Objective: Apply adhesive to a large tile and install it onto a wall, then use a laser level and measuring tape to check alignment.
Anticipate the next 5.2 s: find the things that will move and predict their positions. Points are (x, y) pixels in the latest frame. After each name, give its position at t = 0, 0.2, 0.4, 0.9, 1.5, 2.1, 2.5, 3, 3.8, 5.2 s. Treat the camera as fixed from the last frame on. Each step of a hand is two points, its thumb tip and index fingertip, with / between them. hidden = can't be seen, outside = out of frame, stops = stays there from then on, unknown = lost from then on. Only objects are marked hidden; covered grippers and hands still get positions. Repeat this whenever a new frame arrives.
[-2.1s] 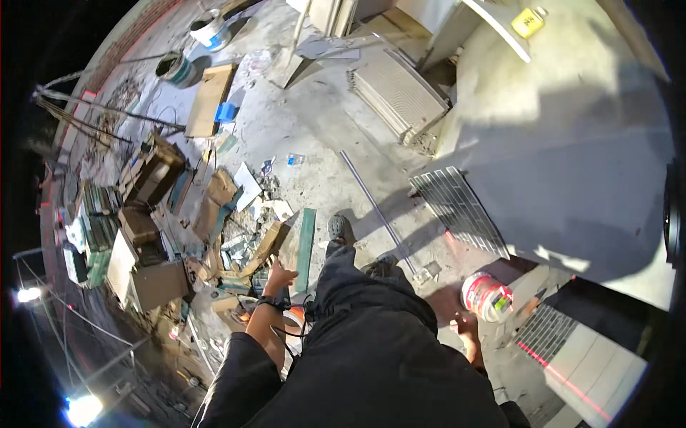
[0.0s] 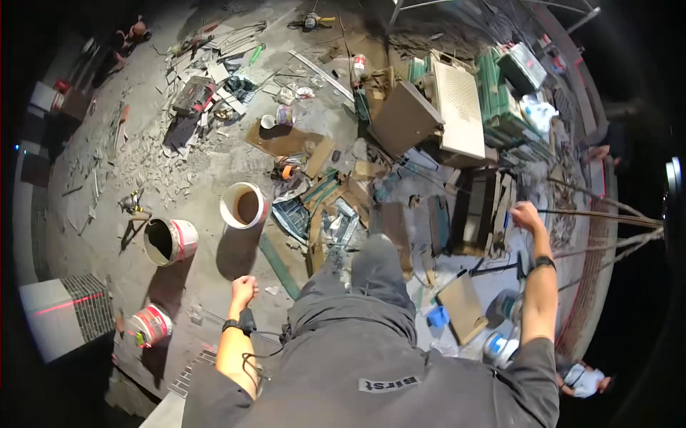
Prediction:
large rectangular tile with ribbed back: (404, 119) (404, 119) (404, 119) (404, 119) (401, 121) (401, 119) (404, 127) (374, 126) (306, 241) (263, 206)
left hand: (254, 278)/(256, 280) (261, 293)/(263, 296) (292, 320)/(294, 322) (302, 286)/(303, 294) (332, 292)/(331, 300) (346, 309)/(346, 313) (375, 297)/(367, 304) (384, 149)/(345, 158) (314, 285)/(320, 289) (219, 223)/(222, 230)
right hand: (514, 214)/(518, 216) (477, 130)/(481, 133) (439, 82)/(442, 85) (438, 33)/(437, 34) (420, 122)/(421, 113) (418, 117)/(421, 110) (407, 120)/(413, 119) (406, 117)/(409, 115) (308, 244)/(305, 231) (301, 169)/(310, 172)

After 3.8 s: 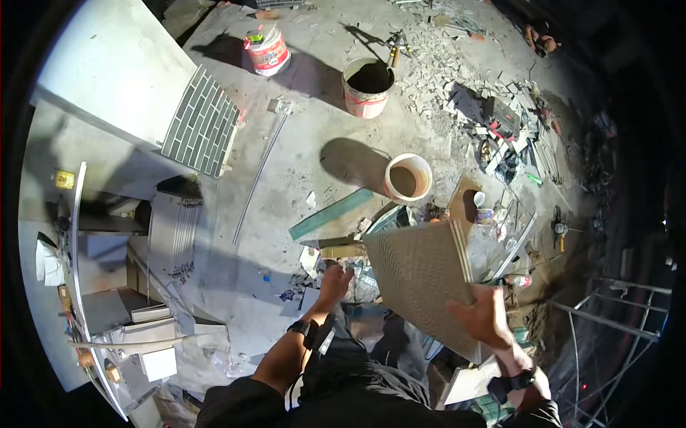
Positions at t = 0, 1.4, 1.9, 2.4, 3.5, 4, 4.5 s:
large rectangular tile with ribbed back: (423, 280) (403, 193) (406, 198) (414, 194) (407, 174) stops
wooden-handled trowel: (392, 59) (392, 59) (392, 59) (392, 59) (403, 64) (395, 82) (388, 109)
left hand: (351, 268)/(342, 271) (390, 147)/(381, 149) (376, 164)/(376, 153) (381, 165)/(379, 154) (354, 58)/(350, 68) (370, 59)/(364, 67) (366, 77)/(363, 77)
right hand: (450, 304)/(457, 296) (439, 234)/(433, 242) (426, 243)/(430, 253) (434, 239)/(438, 252) (395, 70)/(397, 65) (396, 91)/(402, 90) (382, 113)/(386, 113)

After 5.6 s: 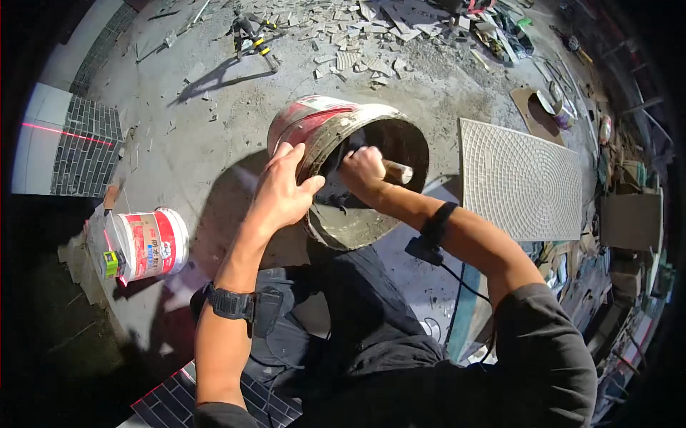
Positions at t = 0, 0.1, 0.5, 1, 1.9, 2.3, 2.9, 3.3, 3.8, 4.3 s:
wooden-handled trowel: (384, 168) (382, 200) (402, 171) (352, 210) (544, 216) (575, 182) (417, 178) (344, 196) (355, 205) (522, 222)
left hand: (318, 181)/(300, 144) (319, 184)/(301, 148) (325, 180)/(304, 150) (323, 170)/(302, 144) (286, 144)/(278, 126) (301, 151)/(296, 133) (330, 183)/(309, 151) (318, 180)/(296, 148) (318, 175)/(298, 142) (296, 153)/(291, 127)
right hand: (350, 172)/(356, 171) (352, 197)/(359, 195) (402, 180)/(407, 179) (349, 211)/(360, 216) (543, 249)/(549, 245) (568, 237)/(581, 220) (377, 174)/(383, 177) (352, 201)/(358, 196) (360, 212)/(367, 221) (529, 256)/(534, 254)

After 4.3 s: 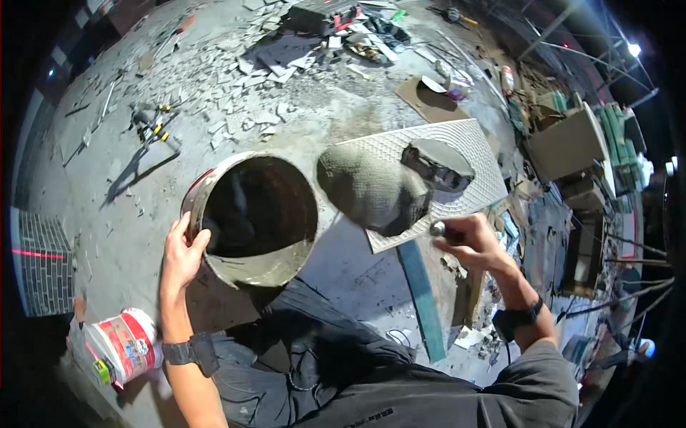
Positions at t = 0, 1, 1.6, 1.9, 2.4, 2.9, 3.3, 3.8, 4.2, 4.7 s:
red and white mortar bucket: (252, 219) (255, 222) (235, 217) (190, 208) (201, 211) (194, 215) stops
wooden-handled trowel: (416, 216) (309, 212) (276, 244) (385, 213) (496, 186) (453, 219) (393, 228) (414, 283) (481, 207) (454, 271)
left hand: (203, 233)/(194, 212) (232, 239)/(206, 218) (177, 220)/(172, 204) (138, 206)/(138, 193) (192, 186)/(184, 181) (373, 237)/(354, 189) (354, 246)/(351, 188) (354, 244)/(347, 187) unknown
right hand: (438, 243)/(445, 238) (279, 220)/(282, 218) (293, 254)/(304, 261) (407, 249)/(414, 247) (489, 232)/(496, 221) (451, 249)/(461, 244) (408, 245)/(414, 238) (422, 297)/(425, 290) (478, 231)/(470, 244) (446, 298)/(450, 306)

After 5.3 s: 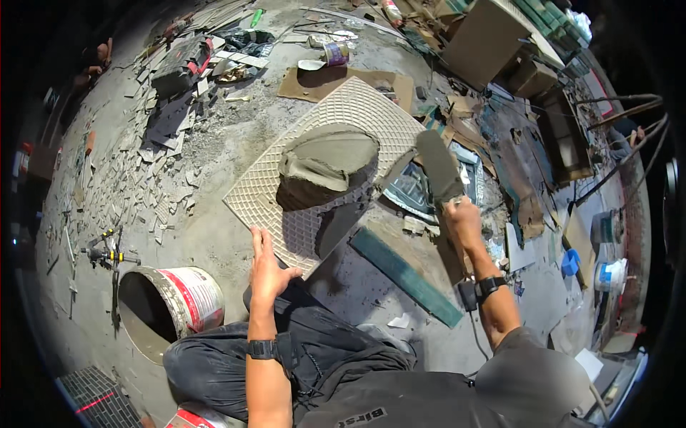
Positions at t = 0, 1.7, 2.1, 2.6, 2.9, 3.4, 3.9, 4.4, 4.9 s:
wooden-handled trowel: (445, 184) (350, 175) (326, 191) (308, 196) (327, 217) (368, 172) (340, 167) (403, 118) (431, 154)
left hand: (297, 271)/(260, 231) (267, 219)/(270, 215) (269, 222)/(271, 226) (269, 222)/(275, 221) (267, 220)/(271, 215) (262, 224)/(268, 219) stops
right hand: (449, 201)/(459, 207) (385, 186)/(392, 177) (340, 202)/(351, 217) (333, 197)/(348, 190) (350, 223)/(368, 229) (409, 180)/(411, 175) (374, 167)/(382, 165) (433, 119)/(439, 114) (456, 160)/(470, 163)

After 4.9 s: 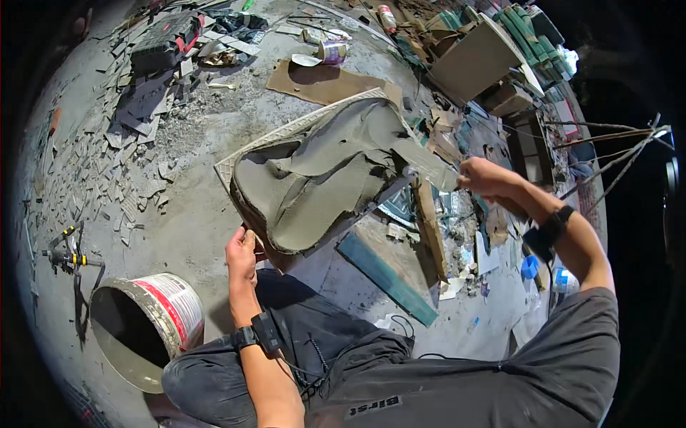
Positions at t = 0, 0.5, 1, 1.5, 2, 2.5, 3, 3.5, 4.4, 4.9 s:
wooden-handled trowel: (437, 171) (432, 192) (393, 154) (322, 194) (361, 229) (343, 272) (337, 223) (447, 200) (166, 307) (391, 125)
left hand: (251, 229)/(257, 227) (249, 230)/(257, 225) (251, 230)/(258, 225) (251, 228)/(256, 224) (179, 241)/(192, 253) (167, 389)/(154, 383) (173, 397)/(165, 392) (175, 384)/(164, 377) (226, 382)/(195, 390) (241, 408)/(215, 413)
right hand: (461, 180)/(471, 184) (444, 207)/(448, 217) (424, 169)/(427, 165) (338, 205)/(350, 212) (387, 249)/(399, 244) (364, 289)/(372, 288) (360, 250)/(361, 251) (448, 220)/(453, 220) (194, 302)/(196, 280) (427, 138)/(435, 133)

